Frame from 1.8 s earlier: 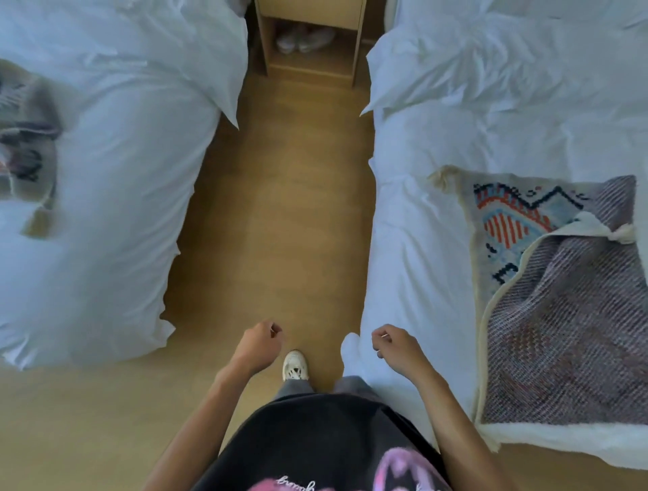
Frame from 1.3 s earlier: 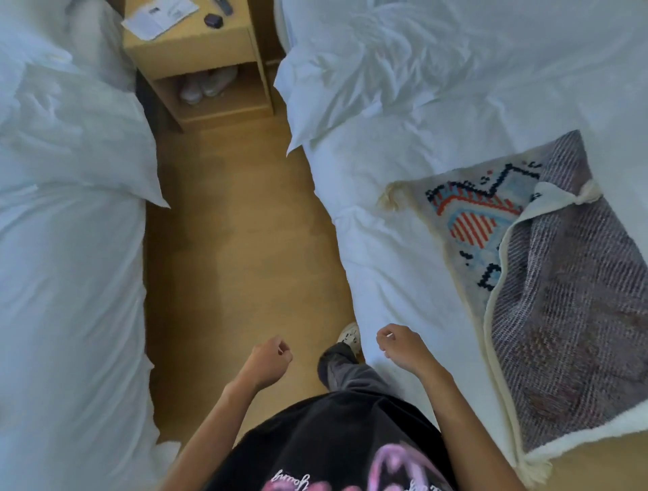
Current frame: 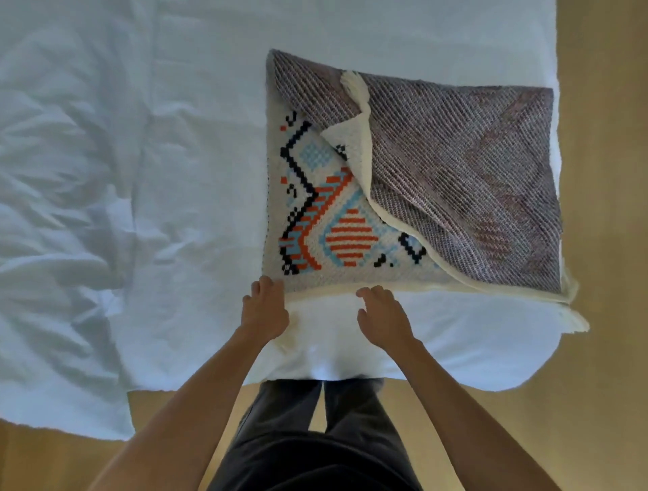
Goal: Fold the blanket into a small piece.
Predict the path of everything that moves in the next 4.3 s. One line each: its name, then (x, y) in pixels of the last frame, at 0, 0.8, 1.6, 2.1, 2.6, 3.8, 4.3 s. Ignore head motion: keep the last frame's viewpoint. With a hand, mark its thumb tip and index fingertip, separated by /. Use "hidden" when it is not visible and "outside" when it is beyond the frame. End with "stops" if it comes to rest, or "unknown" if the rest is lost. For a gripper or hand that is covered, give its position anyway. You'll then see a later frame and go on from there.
left hand: (274, 308)/(277, 286) (253, 330)/(264, 295) (340, 168)/(346, 147) (297, 230)/(295, 209) (253, 312)/(266, 285) (264, 315)/(275, 289) (312, 293)/(311, 279)
right hand: (364, 305)/(359, 289) (354, 287)/(350, 277) (403, 230)/(399, 217) (403, 239)/(401, 236) (393, 293)/(386, 281) (383, 294)/(373, 288) (385, 301)/(375, 289)

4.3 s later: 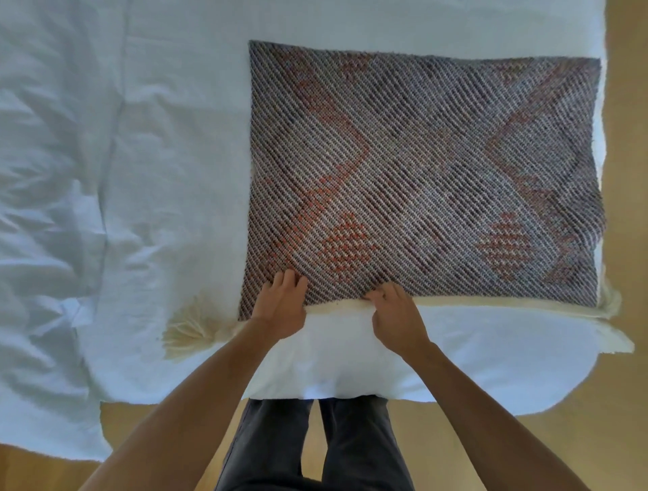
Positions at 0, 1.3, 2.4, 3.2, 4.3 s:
patterned knit blanket with tassels: (425, 177) (470, 180) (460, 181) (346, 182) (338, 180)
left hand: (298, 304)/(299, 288) (507, 312)/(518, 296) (543, 178)/(533, 170) (285, 191)/(284, 195) (259, 279)/(252, 277)
right hand: (384, 315)/(373, 300) (609, 330)/(597, 321) (513, 291)/(517, 278) (294, 300)/(298, 288) (285, 299)/(277, 294)

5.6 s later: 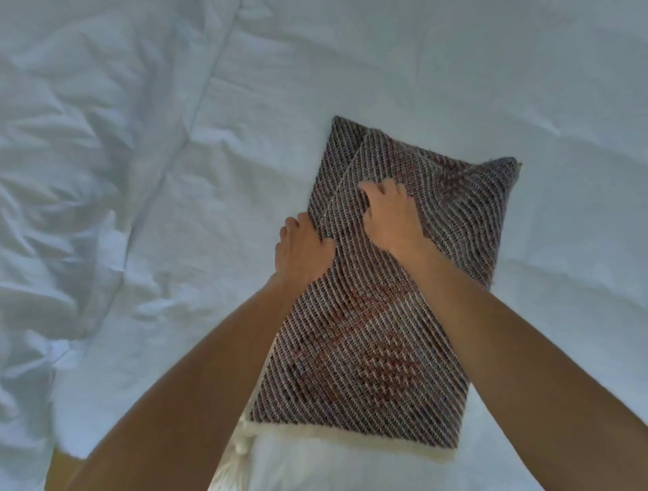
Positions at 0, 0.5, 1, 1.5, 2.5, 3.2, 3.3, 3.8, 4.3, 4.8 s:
patterned knit blanket with tassels: (380, 283) (374, 275) (377, 276) (385, 281) (377, 285) (389, 301) (387, 308) (380, 350) (365, 359) (368, 362)
left hand: (325, 237)/(309, 225) (331, 200)/(325, 197) (333, 152)/(324, 155) (379, 182)/(380, 153) (361, 157)/(370, 127) (362, 174)/(357, 152) (353, 189)/(349, 165) (283, 380)/(295, 368) (284, 450)/(286, 417) (370, 333)/(356, 293)
right hand: (369, 209)/(363, 178) (360, 156)/(355, 130) (431, 179)/(436, 162) (447, 215)/(472, 193) (464, 190)/(474, 157) (500, 213)/(516, 193) (503, 234)/(520, 213) (460, 414)/(470, 397) (422, 480)/(426, 458) (381, 338)/(402, 307)

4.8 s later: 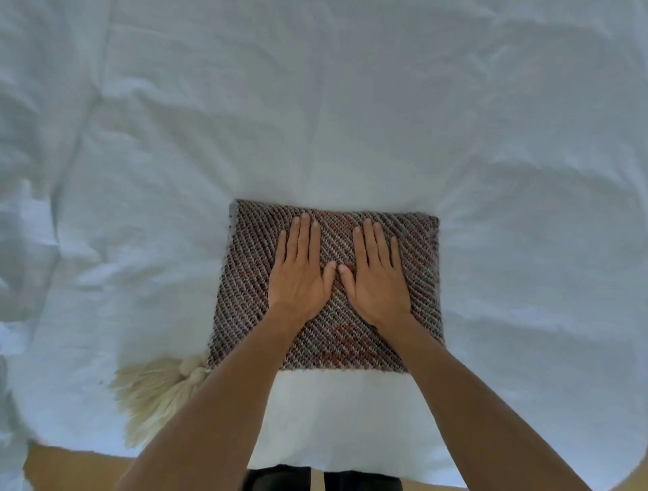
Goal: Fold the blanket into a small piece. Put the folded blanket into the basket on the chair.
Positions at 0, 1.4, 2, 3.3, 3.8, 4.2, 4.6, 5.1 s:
patterned knit blanket with tassels: (330, 286) (330, 286) (335, 287) outside outside outside outside outside
left hand: (330, 258)/(309, 221) (271, 295)/(243, 259) (263, 278)/(216, 272) outside/(395, 413) outside outside outside outside
right hand: (345, 263)/(362, 228) (387, 301)/(412, 266) (405, 293)/(447, 274) outside outside outside outside outside

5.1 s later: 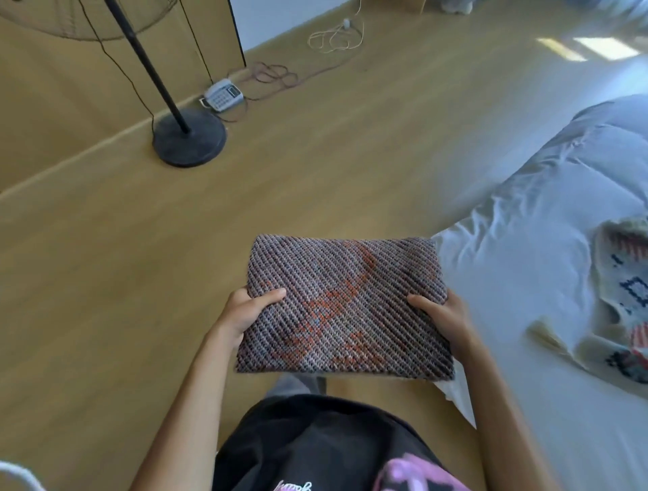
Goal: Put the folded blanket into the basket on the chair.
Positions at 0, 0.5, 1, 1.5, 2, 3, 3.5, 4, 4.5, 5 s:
patterned knit blanket with tassels: (345, 306) (382, 205) (440, 122) (487, 56) (532, 25) outside outside outside outside outside
left hand: (286, 293)/(280, 290) (336, 182)/(330, 186) (407, 91)/(396, 96) (461, 27)/(451, 37) outside/(500, 9) outside outside outside outside outside
right hand: (406, 298)/(411, 290) (436, 210)/(443, 207) (489, 126)/(499, 134) (531, 61)/(539, 72) (573, 29)/(581, 45) outside outside outside outside outside

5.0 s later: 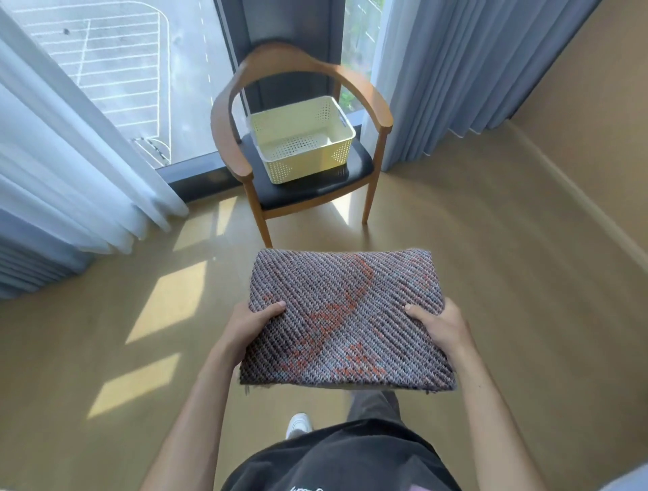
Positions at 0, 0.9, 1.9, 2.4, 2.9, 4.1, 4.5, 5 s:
patterned knit blanket with tassels: (345, 318) (331, 132) (324, 65) (326, 65) (301, 118) (300, 139) stops
left hand: (289, 303)/(279, 299) (289, 131)/(279, 143) (291, 76)/(284, 80) (294, 77)/(288, 79) (269, 124)/(264, 132) (298, 137)/(290, 130) (285, 143)/(272, 138) (285, 144)/(275, 141)
right hand: (404, 307)/(418, 300) (366, 113)/(374, 112) (348, 52)/(355, 51) (349, 57)/(357, 53) (328, 108)/(333, 105) (304, 135)/(302, 129) (315, 132)/(320, 124) (321, 135)/(321, 130)

